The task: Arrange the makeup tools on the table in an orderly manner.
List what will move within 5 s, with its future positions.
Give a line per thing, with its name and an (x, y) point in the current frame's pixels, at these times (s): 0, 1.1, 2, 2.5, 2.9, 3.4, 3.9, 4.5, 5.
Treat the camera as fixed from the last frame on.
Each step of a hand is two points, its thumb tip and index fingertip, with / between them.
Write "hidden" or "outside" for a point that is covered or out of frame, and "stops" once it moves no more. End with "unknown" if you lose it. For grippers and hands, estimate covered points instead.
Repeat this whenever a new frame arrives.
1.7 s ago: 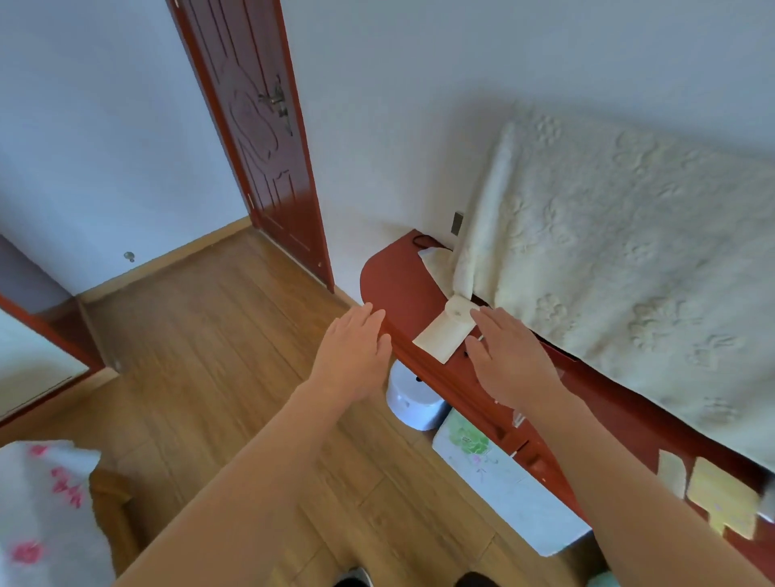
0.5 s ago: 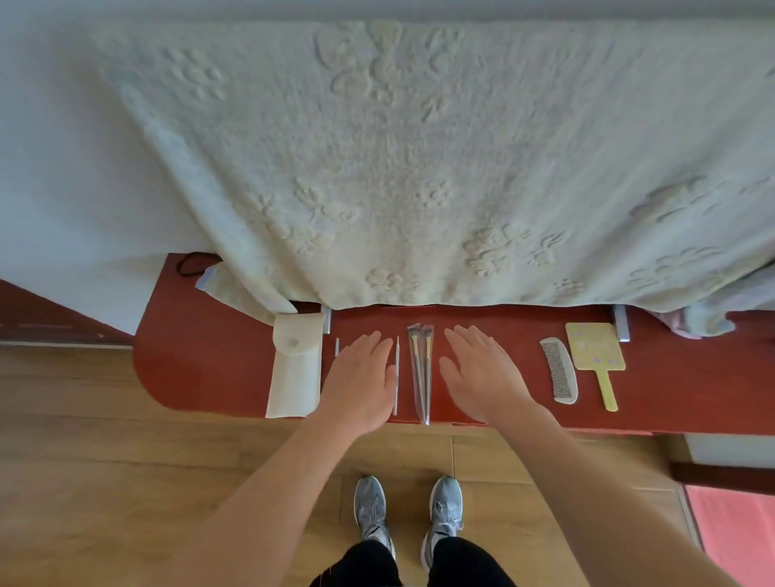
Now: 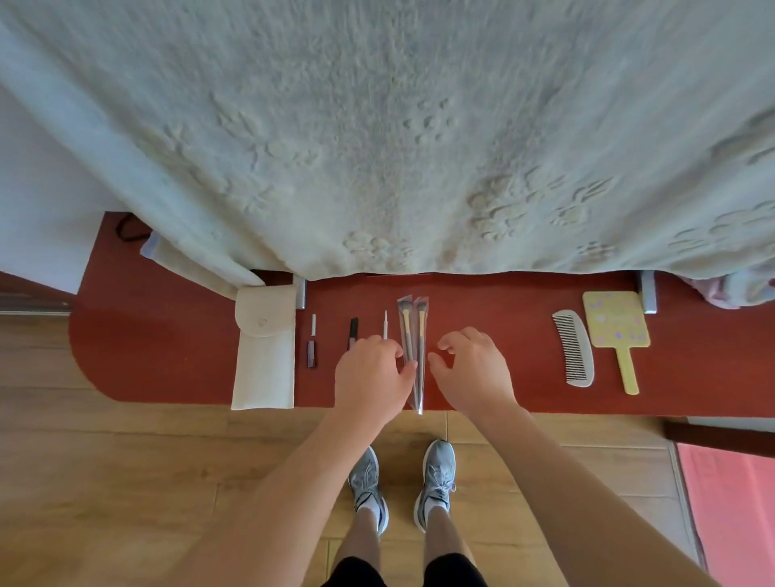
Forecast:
makeup brush in clear sleeve: (408, 345) (401, 350) (436, 348) stops
makeup brush in clear sleeve: (420, 353) (421, 354) (470, 352) (470, 352) (470, 353) (471, 352) (467, 351) stops
left hand: (417, 351)/(402, 342) (405, 354)/(397, 366) (438, 352)/(433, 364) (437, 354)/(432, 367) (439, 353)/(432, 360) (440, 352)/(432, 359) (438, 354)/(433, 365) (431, 357)/(424, 372) (435, 354)/(429, 367)
right hand: (435, 350)/(438, 343) (424, 353)/(429, 361) (476, 352)/(474, 364) (475, 354)/(474, 365) (475, 354)/(474, 361) (474, 352)/(474, 359) (470, 354)/(471, 361) stops

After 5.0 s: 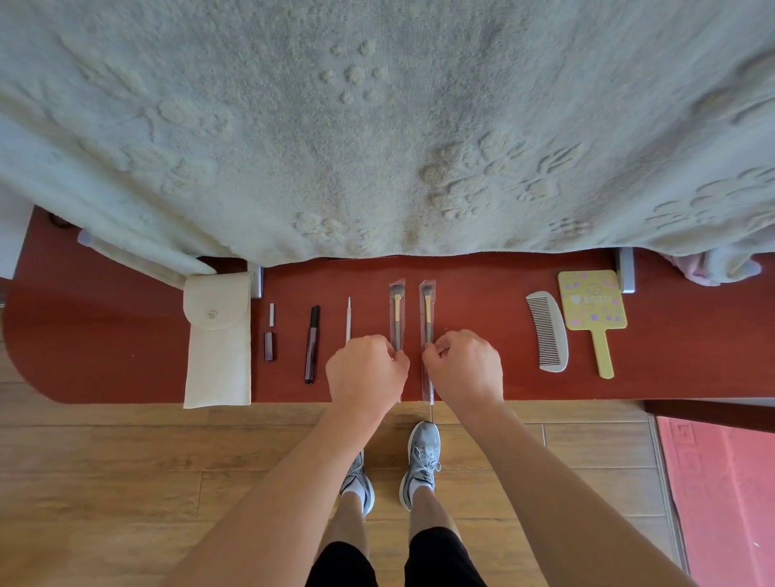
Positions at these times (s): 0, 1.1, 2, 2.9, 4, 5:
makeup brush in clear sleeve: (397, 338) (374, 320) stops
thin white makeup pencil: (349, 328) (349, 328) (362, 334) (361, 334) (281, 374) (281, 374)
dark makeup pen with black tip: (312, 345) (312, 345) (322, 330) (332, 333) hidden (210, 359)
small white stick: (271, 315) (271, 315) (271, 315) (271, 315) (271, 315) (290, 305)
left hand: (401, 343)/(396, 357) (319, 334)/(313, 325) (349, 333)/(344, 333) (363, 337)/(359, 330) (260, 335)/(263, 339) (280, 351)/(277, 373)
right hand: (434, 341)/(436, 351) (359, 333)/(367, 329) (371, 341)/(374, 348) (378, 340)/(383, 341) (293, 311)/(303, 289) (289, 308)/(290, 309)

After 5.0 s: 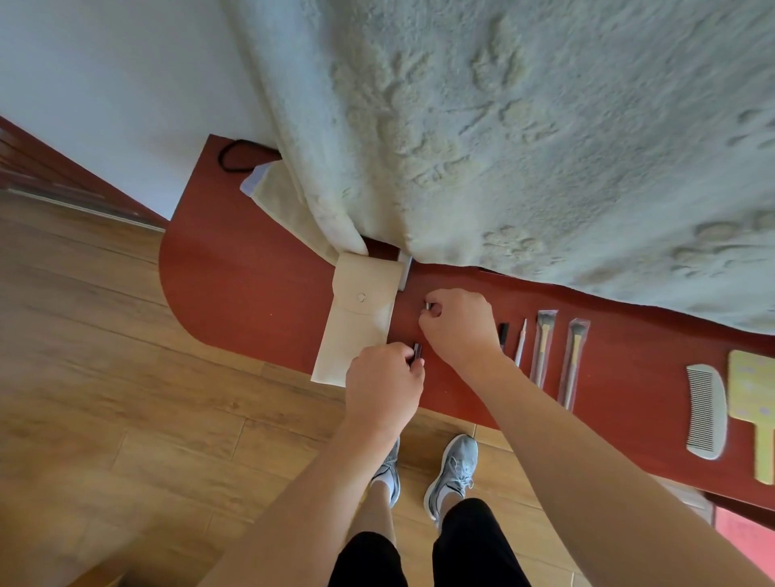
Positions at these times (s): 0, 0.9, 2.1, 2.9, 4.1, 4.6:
small white stick: (429, 306) (474, 325) (480, 329) hidden (478, 337) (478, 337)
short dark cosmetic cap: (415, 352) (471, 375) (473, 374) hidden (469, 377) (469, 377)
left hand: (417, 353)/(413, 375) (474, 374)/(470, 375) (474, 372)/(468, 365) (365, 338)/(354, 320) (343, 326)/(336, 313) (343, 332)/(342, 324)
right hand: (432, 310)/(427, 309) (480, 330)/(476, 336) (485, 332)/(482, 333) (426, 338)/(438, 310) (469, 421)/(540, 365) (472, 417)/(534, 365)

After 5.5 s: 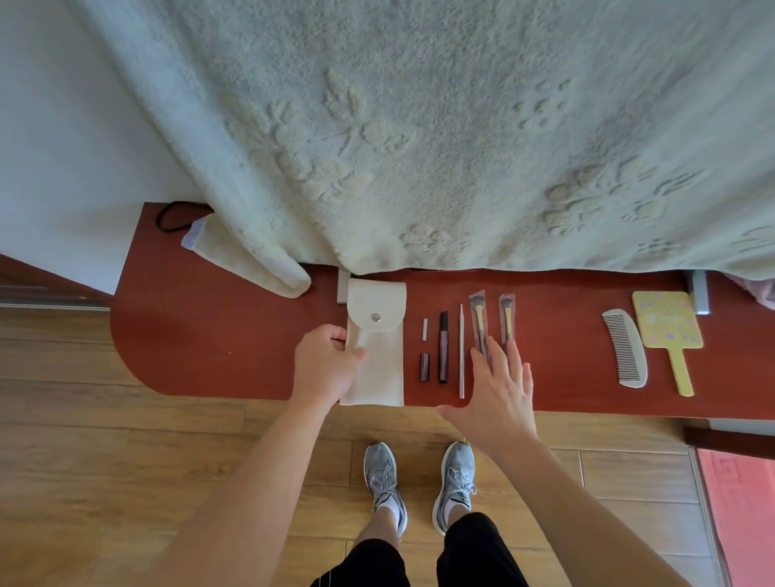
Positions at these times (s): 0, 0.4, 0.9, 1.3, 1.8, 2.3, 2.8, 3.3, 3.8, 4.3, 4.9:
left hand: (362, 350)/(355, 341) (366, 348)/(358, 338) (379, 354)/(356, 312) (387, 362)/(358, 319) (389, 359)/(358, 323) (388, 359)/(358, 321) (386, 358)/(356, 319) (386, 358)/(353, 317) (379, 359)/(341, 316) (386, 350)/(352, 302) (495, 350)/(458, 283)
right hand: (435, 398)/(477, 340) (434, 396)/(477, 339) (434, 397)/(477, 338) (435, 396)/(477, 338) (435, 397)/(477, 339) (434, 396)/(476, 338) (435, 397)/(477, 339) (434, 397)/(478, 339) (436, 399)/(477, 340) (438, 401)/(481, 337) (538, 391)/(595, 322)

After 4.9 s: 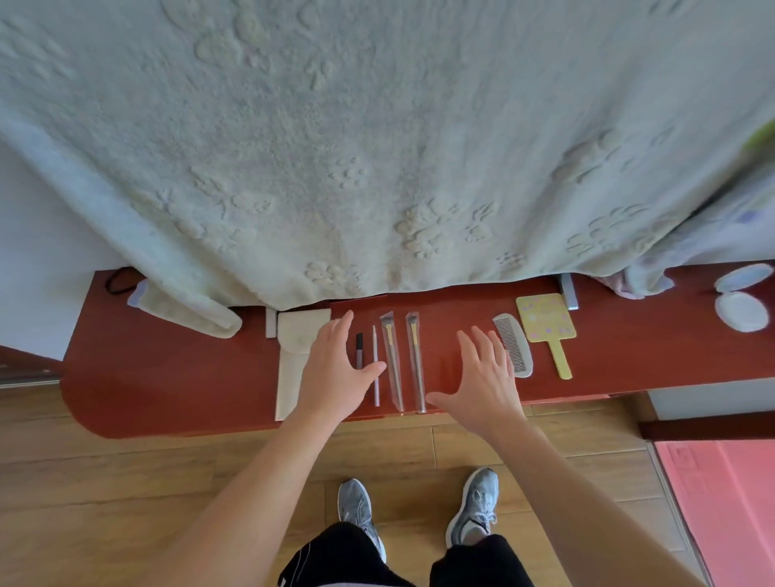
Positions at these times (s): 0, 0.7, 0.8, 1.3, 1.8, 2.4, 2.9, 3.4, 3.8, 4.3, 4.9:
white comb: (516, 345) (516, 345) (513, 341) (502, 338) (475, 340) (443, 342) (439, 341) (438, 341) (439, 340) (441, 341) (442, 348)
yellow hand mirror: (547, 326) (547, 326) (546, 325) (543, 325) (530, 324) (491, 329) (481, 331) stops
left hand: (382, 356)/(348, 306) (535, 356)/(511, 324) (542, 355)/(518, 325) (528, 362)/(515, 332) (496, 364)/(487, 334) (462, 364)/(454, 333) (458, 366)/(450, 334) (458, 363)/(450, 331) (459, 364)/(450, 331) (462, 364)/(451, 332) (458, 354)/(436, 314)
right hand: (424, 387)/(464, 324) (559, 355)/(567, 336) (558, 357)/(565, 337) (555, 356)/(554, 335) (541, 356)/(539, 338) (500, 361)/(498, 338) (489, 364)/(487, 340) (488, 364)/(484, 337) (487, 363)/(484, 338) (487, 363)/(485, 337) (487, 355)/(498, 325)

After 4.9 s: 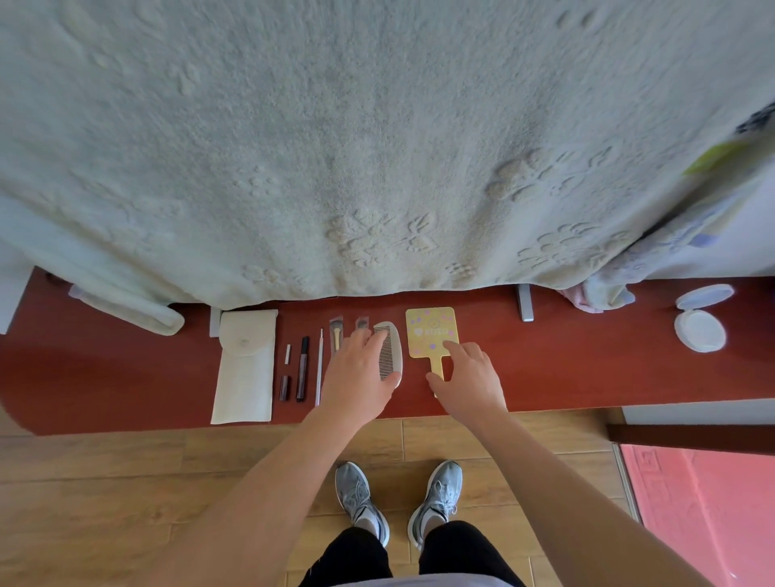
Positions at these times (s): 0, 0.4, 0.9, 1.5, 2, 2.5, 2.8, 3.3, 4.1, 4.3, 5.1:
open white round compact: (701, 322) (701, 322) (701, 322) (701, 322) (701, 322) (701, 322) (701, 322) (699, 322) (675, 320) (655, 327) (534, 342)
left hand: (400, 366)/(382, 323) (390, 365)/(368, 308) (401, 366)/(386, 319) (649, 417)/(624, 366) (728, 354)/(708, 312) (729, 328)/(695, 292) (695, 375)/(645, 331) (666, 391)/(633, 348) (644, 394)/(613, 354) (611, 399)/(579, 363) (512, 405)/(486, 364)
right hand: (431, 368)/(448, 336) (439, 366)/(477, 323) (498, 380)/(512, 341) outside outside outside (772, 294)/(754, 269) (730, 290)/(709, 294) (709, 277)/(691, 286) (690, 284)/(666, 287) (554, 299)/(544, 308)

